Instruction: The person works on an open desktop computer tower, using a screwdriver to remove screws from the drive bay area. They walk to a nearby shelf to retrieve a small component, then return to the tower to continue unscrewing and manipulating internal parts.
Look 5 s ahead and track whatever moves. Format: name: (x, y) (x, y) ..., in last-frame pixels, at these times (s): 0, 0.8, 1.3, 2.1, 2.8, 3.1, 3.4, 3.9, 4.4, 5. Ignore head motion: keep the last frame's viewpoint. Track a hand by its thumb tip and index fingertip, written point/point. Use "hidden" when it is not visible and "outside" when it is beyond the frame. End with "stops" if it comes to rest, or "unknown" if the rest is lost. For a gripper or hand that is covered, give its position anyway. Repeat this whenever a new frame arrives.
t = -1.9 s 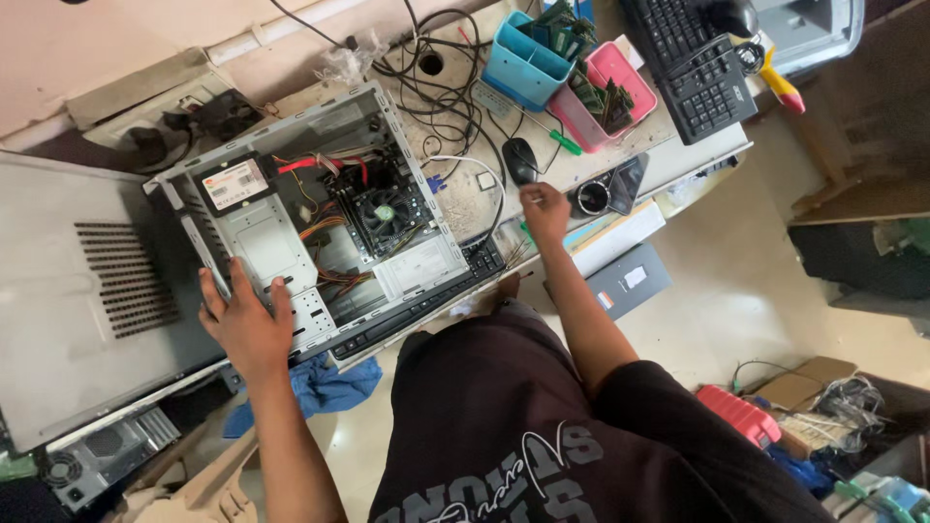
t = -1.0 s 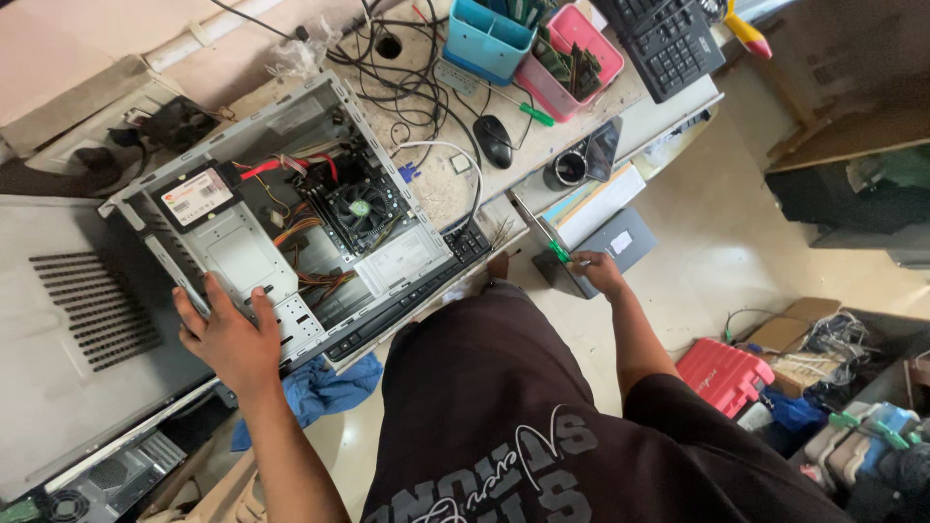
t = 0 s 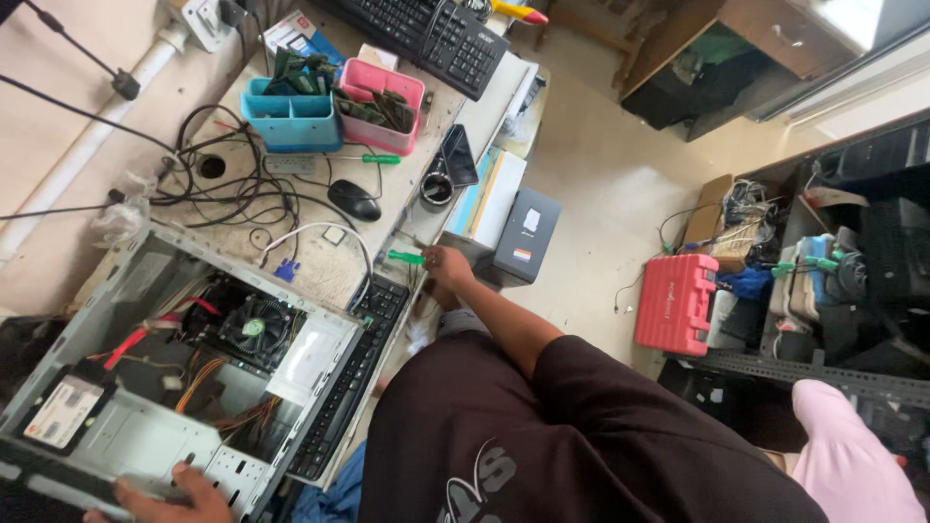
orange plastic chair: hidden hidden hidden outside (573, 460) (566, 445) (550, 485) stops
right hand: (419, 262)/(415, 249) (256, 321)/(224, 295) (223, 306)/(207, 290) (218, 309)/(208, 297) outside outside outside outside outside outside

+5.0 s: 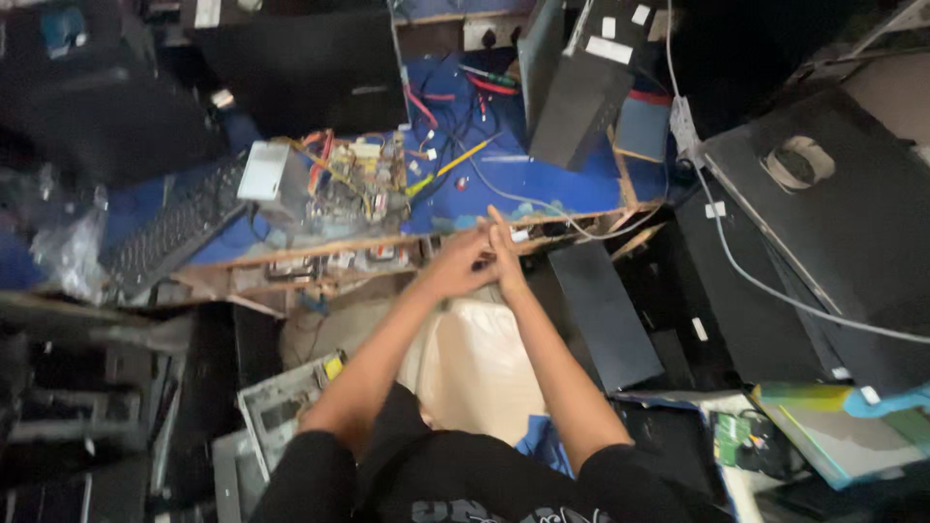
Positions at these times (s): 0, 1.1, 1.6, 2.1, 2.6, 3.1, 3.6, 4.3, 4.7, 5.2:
long screwdriver with dark green handle: (497, 78) (497, 78) (473, 71) (533, 315) outside outside outside outside outside outside
left hand: (503, 263)/(500, 227) (405, 64)/(402, 64) (406, 74)/(403, 68) (382, 94)/(380, 77) outside outside outside outside outside outside
right hand: (494, 224)/(489, 205) (486, 93)/(501, 66) (471, 84)/(480, 76) (521, 330)/(538, 326) outside outside outside outside outside outside

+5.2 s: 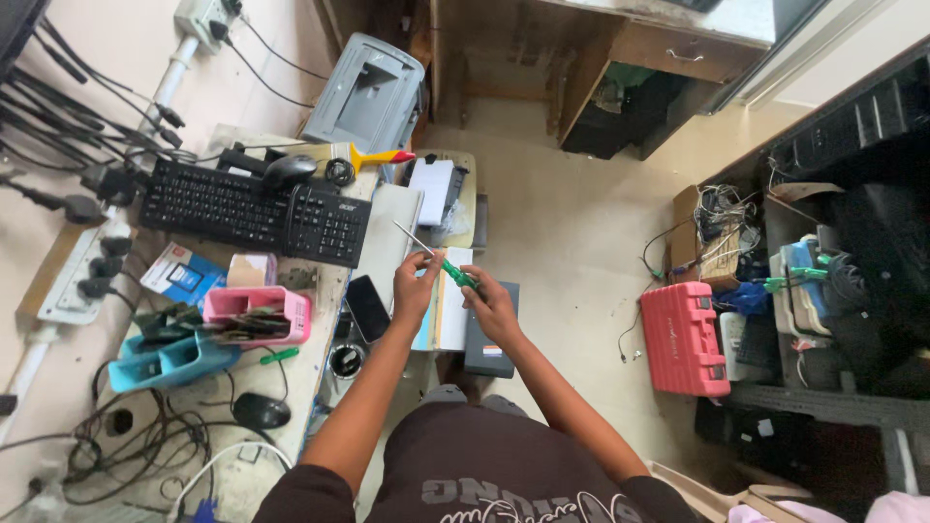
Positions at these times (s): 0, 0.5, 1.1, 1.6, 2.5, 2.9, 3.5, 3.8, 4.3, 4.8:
long screwdriver with dark green handle: (440, 263) (439, 225) (456, 193) (500, 174) (517, 235) (516, 237) (457, 345) (443, 431) outside outside
lavender tub of screws: hidden hidden hidden outside outside outside (470, 245) (365, 398) (170, 446) (157, 444)
left hand: (441, 256)/(442, 257) (441, 217)/(444, 224) (458, 184)/(460, 193) (501, 167)/(503, 173) (515, 225)/(510, 231) (514, 230)/(511, 236) (456, 341)/(453, 340) (437, 430)/(435, 425) outside outside
right hand: (463, 289)/(462, 269) (456, 256)/(457, 237) (474, 222)/(476, 206) (548, 80)/(539, 88) outside (549, 3)/(533, 15) (493, 235)/(490, 243) (390, 361)/(394, 367) (216, 424)/(218, 436) (201, 429)/(216, 447)

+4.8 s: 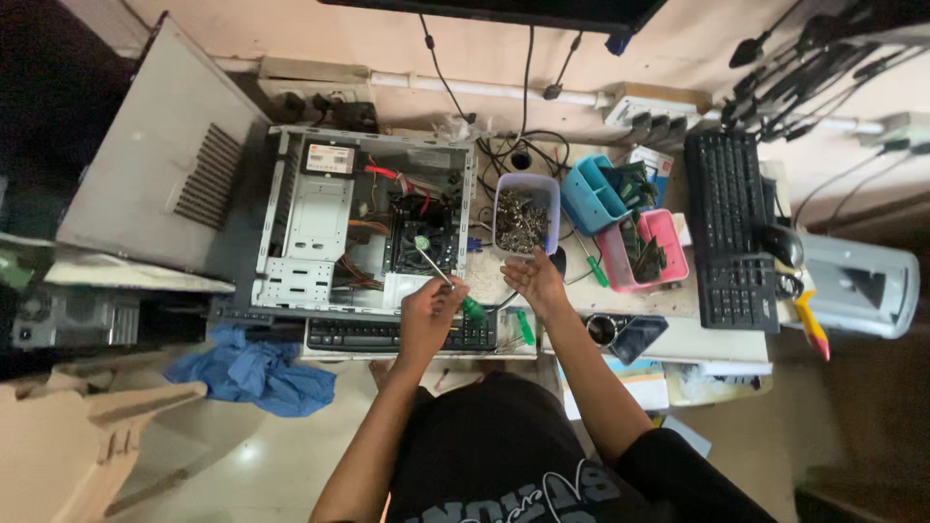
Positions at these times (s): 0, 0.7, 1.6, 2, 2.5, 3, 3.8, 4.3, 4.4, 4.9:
long screwdriver with dark green handle: (453, 288) (477, 299) (513, 235) (511, 234) (530, 226) (493, 251) (552, 263) (550, 273) (514, 263) (449, 246)
left hand: (463, 292)/(461, 287) (462, 301)/(466, 286) (436, 266)/(444, 268) (435, 264)/(444, 270) (441, 267)/(448, 271) (451, 285)/(450, 268) (499, 250)/(499, 240) (484, 289)/(487, 271) (468, 295)/(472, 276) (413, 272)/(416, 259)
right hand: (533, 243)/(509, 252) (490, 312)/(496, 302) (515, 247)/(522, 242) (514, 249)/(524, 240) (524, 243)/(531, 239) (467, 279)/(467, 277) (518, 284)/(518, 284) (515, 299)/(514, 297) (490, 292)/(488, 290) (442, 269)/(440, 273)

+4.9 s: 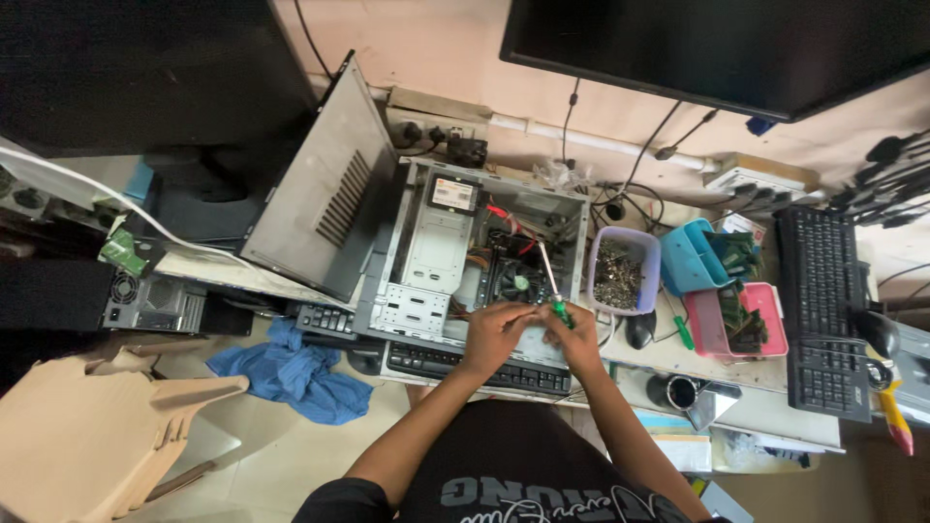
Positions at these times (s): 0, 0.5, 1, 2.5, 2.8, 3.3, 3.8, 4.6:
long screwdriver with dark green handle: (555, 292) (537, 229) (472, 176) (507, 200) (497, 188) (505, 172) stops
black SSD with white and orange label: (453, 193) (453, 193) (454, 191) (494, 213) (486, 207) (488, 198) hidden hidden
left hand: (530, 317)/(535, 305) (523, 292)/(520, 283) (517, 288)/(512, 279) (517, 237)/(515, 231) (505, 216)/(504, 210) (501, 214)/(499, 214) stops
right hand: (546, 314)/(541, 318) (519, 261)/(533, 242) (462, 220)/(474, 172) (509, 230)/(514, 201) (495, 218)/(501, 193) (481, 204)/(495, 196) stops

